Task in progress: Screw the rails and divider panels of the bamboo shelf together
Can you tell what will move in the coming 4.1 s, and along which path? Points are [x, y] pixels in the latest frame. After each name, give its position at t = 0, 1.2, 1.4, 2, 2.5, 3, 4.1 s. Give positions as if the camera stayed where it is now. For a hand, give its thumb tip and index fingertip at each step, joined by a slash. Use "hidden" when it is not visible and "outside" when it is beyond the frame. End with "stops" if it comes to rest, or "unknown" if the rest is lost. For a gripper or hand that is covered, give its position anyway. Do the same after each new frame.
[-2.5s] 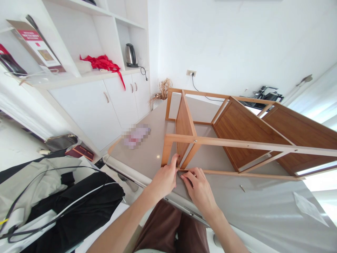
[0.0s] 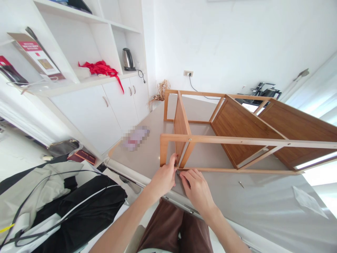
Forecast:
small metal hex key: [179, 173] [259, 190] [255, 189] [244, 166] hidden hidden hidden
silver screw: [241, 184] [241, 184] [241, 184] [241, 184] [239, 174] [238, 164] [229, 163]
left hand: [176, 170]/[179, 157] [175, 165]/[171, 165] [173, 160]/[169, 160] [215, 180]/[215, 177] [241, 179]/[240, 181] [239, 162]/[239, 164] [230, 162]/[225, 157]
right hand: [184, 176]/[180, 178] [269, 195]/[263, 196] [261, 192]/[258, 192] [249, 168]/[251, 172] [253, 171]/[246, 165] [246, 164]/[238, 164] [245, 162]/[241, 165]

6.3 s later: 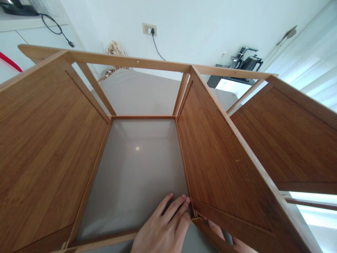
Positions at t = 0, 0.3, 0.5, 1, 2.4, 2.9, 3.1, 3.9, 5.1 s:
small metal hex key: hidden hidden hidden hidden [214, 248] [215, 244] [214, 243] hidden [209, 241]
silver screw: hidden hidden hidden [201, 237] [197, 232] [196, 230] stops
left hand: [188, 225]/[188, 218] [188, 223]/[190, 214] [187, 226]/[190, 216] [190, 235]/[192, 224] [188, 232]/[191, 225] [189, 236]/[198, 228] [188, 235]/[198, 226] [191, 237]/[195, 229] [190, 238]/[198, 226]

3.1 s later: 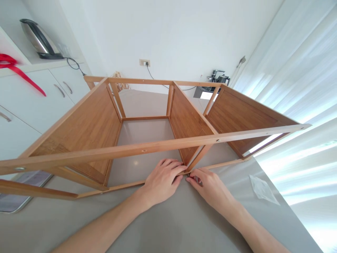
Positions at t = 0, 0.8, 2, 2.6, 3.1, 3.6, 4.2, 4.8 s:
left hand: [181, 176]/[187, 171] [183, 176]/[186, 175] [182, 177]/[187, 171] [182, 176]/[186, 174] [183, 176]/[186, 172] [182, 176]/[186, 172] [182, 175]/[185, 166] [181, 176]/[186, 160]

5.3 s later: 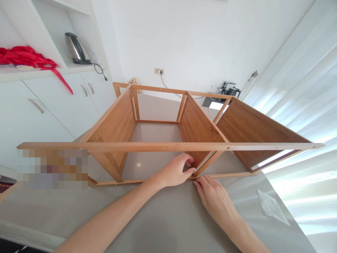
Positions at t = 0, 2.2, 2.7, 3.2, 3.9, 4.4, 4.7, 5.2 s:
small metal hex key: hidden hidden hidden hidden [204, 189] [202, 180] [207, 185] [199, 188]
left hand: [194, 169]/[194, 164] [194, 170]/[193, 166] [194, 169]/[194, 165] [189, 173]/[194, 164] [191, 181]/[194, 166] stops

